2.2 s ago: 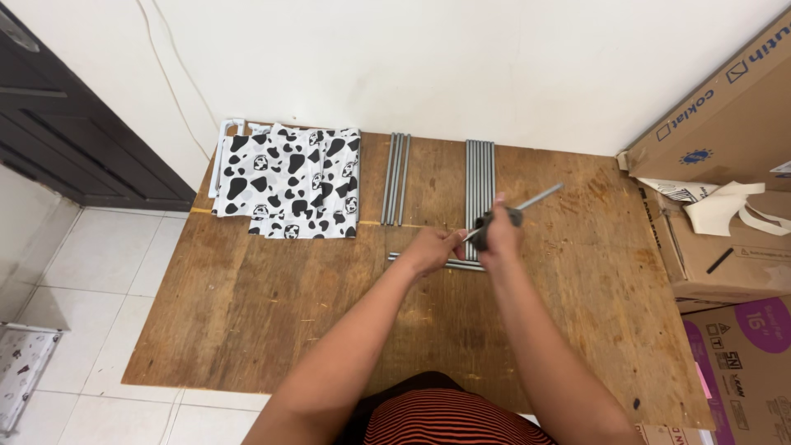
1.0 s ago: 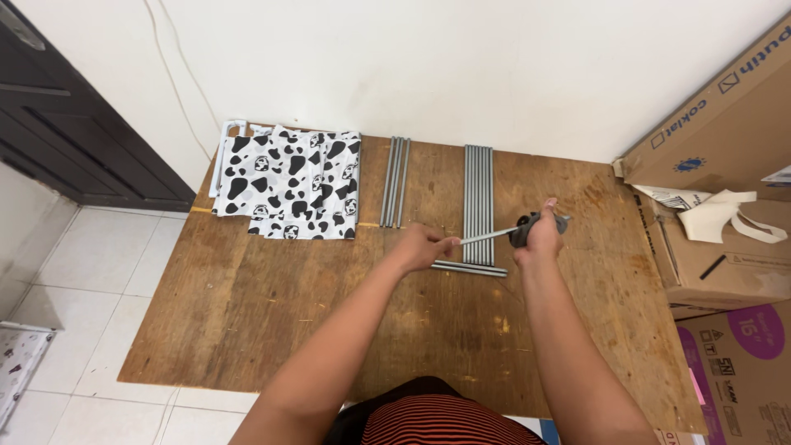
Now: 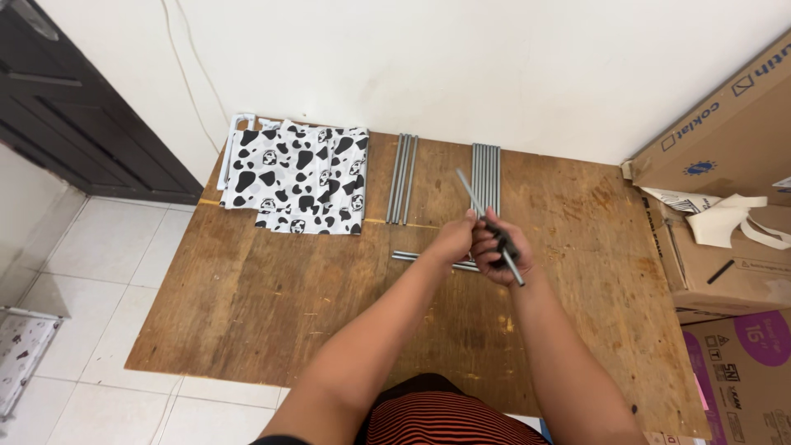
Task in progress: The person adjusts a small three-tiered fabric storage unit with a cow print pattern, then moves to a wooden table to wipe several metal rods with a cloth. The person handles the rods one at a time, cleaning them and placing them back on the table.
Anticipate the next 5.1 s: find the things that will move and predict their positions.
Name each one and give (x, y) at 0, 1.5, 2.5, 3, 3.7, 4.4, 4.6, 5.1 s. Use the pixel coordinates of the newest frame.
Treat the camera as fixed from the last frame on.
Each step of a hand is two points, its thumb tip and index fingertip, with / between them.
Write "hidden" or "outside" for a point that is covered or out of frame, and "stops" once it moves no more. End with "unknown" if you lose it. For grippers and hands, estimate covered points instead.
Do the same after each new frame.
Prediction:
gray metal rod: (489, 227) (442, 153) (519, 229) (468, 253) (464, 254) (463, 271) (463, 273) (460, 280)
dark gray cloth: (501, 242) (473, 261) (501, 242) (523, 241) (473, 296) (478, 330) stops
left hand: (470, 212)/(478, 231) (434, 173)/(448, 183) (487, 242)/(473, 248) (454, 253)/(441, 275) (437, 264)/(428, 266) (425, 276)/(432, 273) (424, 276)/(433, 273) (421, 282)/(425, 284)
right hand: (493, 209)/(487, 225) (464, 233)/(461, 252) (526, 204)/(509, 223) (549, 206)/(529, 225) (446, 300)/(467, 295) (507, 290)/(535, 271) (509, 289)/(524, 269) (512, 292)/(513, 284)

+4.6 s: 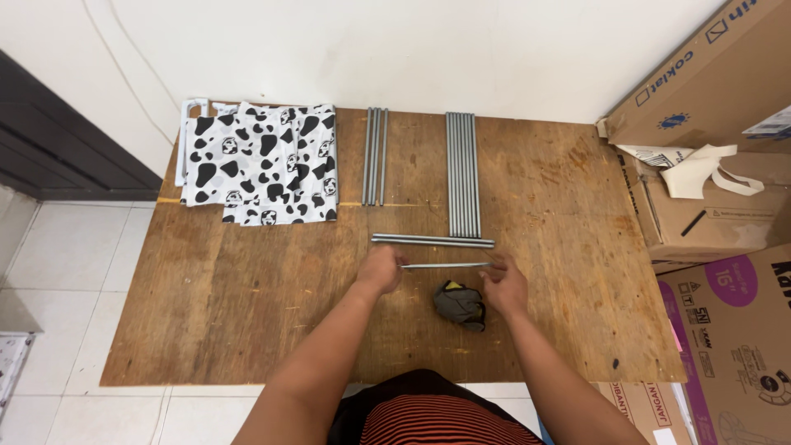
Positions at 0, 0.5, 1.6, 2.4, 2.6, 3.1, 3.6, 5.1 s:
gray metal rod: (435, 266) (431, 267) (420, 263) (409, 261) (387, 263) stops
gray metal rod: (384, 157) (384, 157) (384, 157) (384, 157) (384, 157) (384, 157) (347, 176) (368, 178)
left hand: (397, 267)/(406, 264) (394, 273)/(398, 274) (372, 275)/(359, 256) (370, 268)/(357, 257) (361, 262)/(350, 253) (359, 263)/(357, 258) (364, 240)/(361, 223) (385, 236)/(380, 232)
right hand: (482, 274)/(496, 254) (484, 277)/(485, 269) (483, 277)/(497, 258) (483, 258)/(501, 247) (488, 251)/(504, 241) (428, 243)/(434, 238) (379, 236)/(378, 222) (395, 259)/(403, 252)

